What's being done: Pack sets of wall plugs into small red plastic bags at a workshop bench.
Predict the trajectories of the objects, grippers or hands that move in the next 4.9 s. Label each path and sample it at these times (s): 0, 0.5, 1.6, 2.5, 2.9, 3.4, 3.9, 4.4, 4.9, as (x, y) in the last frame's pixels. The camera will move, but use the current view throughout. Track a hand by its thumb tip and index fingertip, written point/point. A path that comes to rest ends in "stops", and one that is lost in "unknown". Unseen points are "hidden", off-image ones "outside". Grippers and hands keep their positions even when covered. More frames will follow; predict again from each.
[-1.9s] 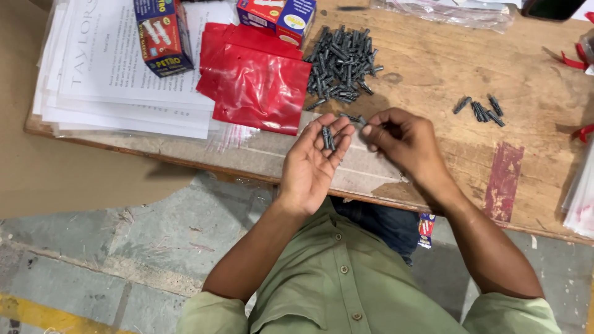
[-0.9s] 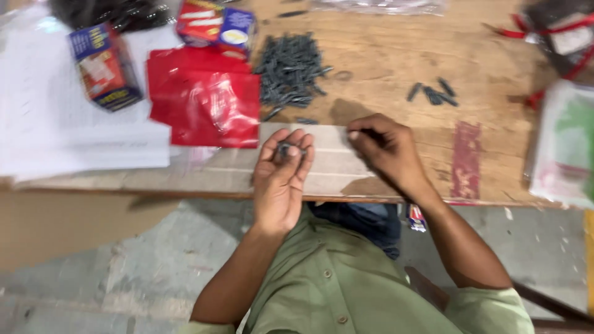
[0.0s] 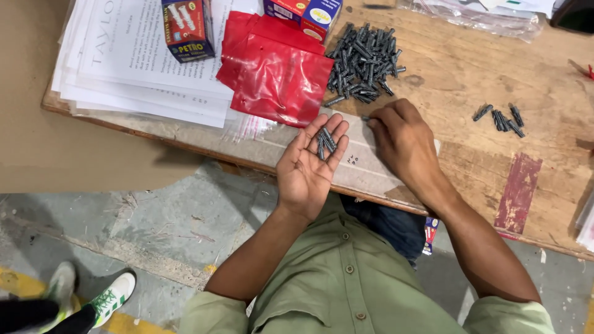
handful of grey wall plugs: (325, 142) (327, 141) (457, 121) (484, 120) (497, 120) hidden hidden hidden hidden
left hand: (299, 132)/(324, 116) (303, 130)/(330, 116) (432, 105)/(458, 98) (489, 134)/(467, 103) (407, 144)/(388, 109) (401, 109)/(413, 89) (407, 101)/(413, 84) (417, 109)/(421, 98) (416, 107)/(436, 71)
right hand: (375, 122)/(375, 115) (392, 92)/(391, 82) (466, 125)/(469, 111) (492, 115)/(497, 102) (390, 74)/(396, 52) (423, 88)/(423, 74) (435, 110)/(435, 82) (452, 115)/(460, 83) (439, 120)/(446, 83)

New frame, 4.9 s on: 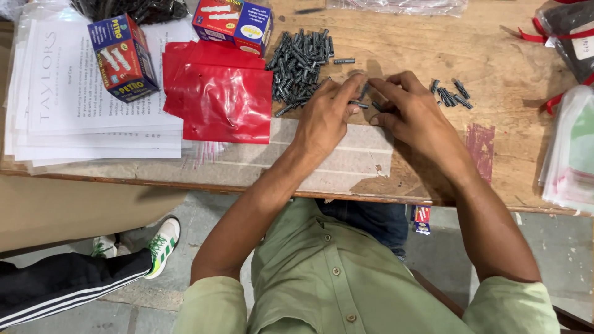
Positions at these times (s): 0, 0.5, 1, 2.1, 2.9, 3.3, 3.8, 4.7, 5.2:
red plastic bag: (227, 104) (227, 104) (225, 101) (292, 134) (321, 123) (324, 123) (346, 132) (359, 132) (366, 137)
grey wall plug: hidden hidden (425, 139) (425, 139) (425, 139) (425, 139) (416, 144) (364, 145) hidden
left hand: (355, 109)/(361, 73) (348, 113)/(350, 74) (246, 121)/(231, 99) (334, 160)/(315, 135) (316, 141)/(314, 124) (320, 146)/(320, 128) (338, 144)/(337, 132) (359, 138)/(361, 126) (353, 133)/(354, 121)
right hand: (373, 119)/(371, 83) (390, 114)/(385, 103) (487, 103)/(490, 96) (333, 143)/(331, 140) (430, 139)/(435, 130) (448, 146)/(456, 137) (423, 152)/(420, 136) (383, 150)/(368, 133) (453, 120)/(453, 110)

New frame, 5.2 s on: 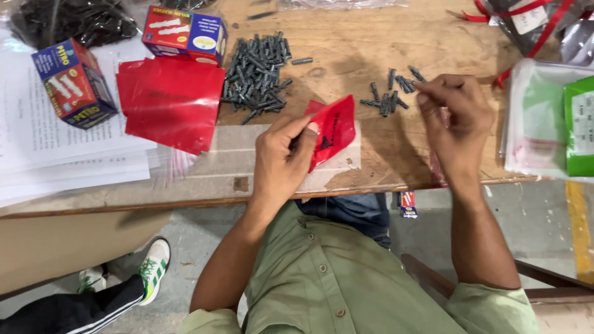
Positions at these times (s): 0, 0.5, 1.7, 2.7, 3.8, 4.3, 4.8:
grey wall plug: (401, 103) (401, 103) (396, 121) hidden hidden hidden hidden
left hand: (316, 126)/(317, 114) (314, 128)/(316, 115) (334, 129)/(332, 117) (327, 127)/(327, 118) (332, 133)/(331, 118) (330, 131)/(331, 116) (326, 128)/(326, 115)
right hand: (414, 102)/(412, 92) (418, 102)/(421, 99) (404, 124)/(397, 112) (374, 118)/(392, 98) (388, 121)/(390, 106) (364, 149)/(354, 122) (368, 111)/(376, 96)

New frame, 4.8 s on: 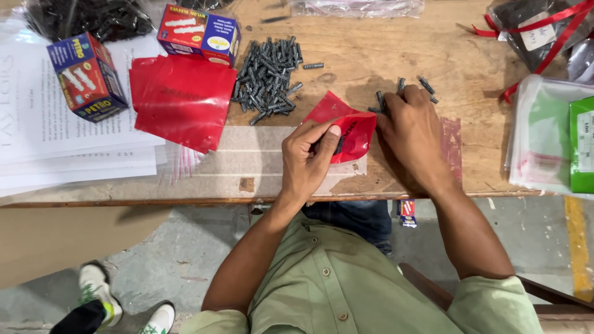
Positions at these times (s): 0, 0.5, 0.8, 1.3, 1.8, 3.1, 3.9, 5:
right hand: (377, 116)/(386, 101) (388, 111)/(394, 104) (367, 143)/(357, 130) (437, 108)/(437, 94) (437, 90)/(442, 87) (367, 145)/(356, 118) (419, 102)/(427, 96) (400, 91)/(406, 87)

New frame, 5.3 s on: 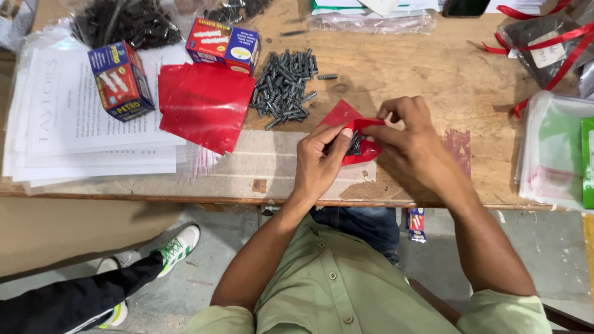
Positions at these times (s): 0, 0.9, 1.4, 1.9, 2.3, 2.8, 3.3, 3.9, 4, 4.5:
red plastic bag: (353, 132) (428, 132) (417, 129) (455, 112) (519, 54) (519, 49) (481, 56) stops
grey wall plug: (328, 76) (328, 76) (328, 76) (328, 76) (328, 76) (328, 76) (328, 76) (310, 93) (312, 94) hidden
left hand: (350, 132)/(350, 123) (384, 125)/(394, 114) (369, 114)/(379, 106) (414, 84)/(416, 78) (403, 83)/(399, 85) (371, 120)/(372, 117) (313, 147)/(313, 139) (278, 140)/(278, 131) (279, 140)/(279, 131) (294, 133)/(300, 118)
right hand: (381, 148)/(366, 126) (404, 148)/(410, 121) (406, 155)/(412, 143) (444, 120)/(448, 125) (544, 52)/(535, 68) (517, 62)/(533, 43) (330, 91)/(324, 72) (301, 102)/(302, 92) (307, 101)/(311, 92) (309, 140)/(307, 125)

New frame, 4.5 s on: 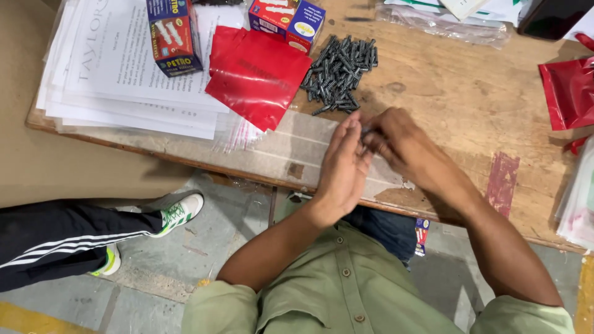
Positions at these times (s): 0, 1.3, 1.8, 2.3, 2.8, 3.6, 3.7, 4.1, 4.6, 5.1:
handful of grey wall plugs: (363, 141) (360, 147) (382, 135) (384, 133) (385, 133) (389, 135) stops
grey wall plug: hidden (374, 113) (404, 124) (397, 126) (397, 127) (409, 117) (398, 117) (396, 122) stops
left hand: (353, 130)/(359, 116) (332, 131)/(359, 121) (352, 119)/(381, 107) (353, 117)/(385, 104) (351, 117)/(385, 104) (351, 117)/(389, 105) (352, 117)/(390, 105) (353, 120)/(388, 109) stops
right hand: (370, 141)/(371, 125) (384, 116)/(382, 105) (416, 129)/(413, 123) (408, 131)/(406, 126) (408, 130)/(405, 127) (420, 126)/(424, 119) (408, 126)/(412, 117) (404, 133)/(407, 118) (401, 129)/(404, 119) (425, 119)/(422, 118)

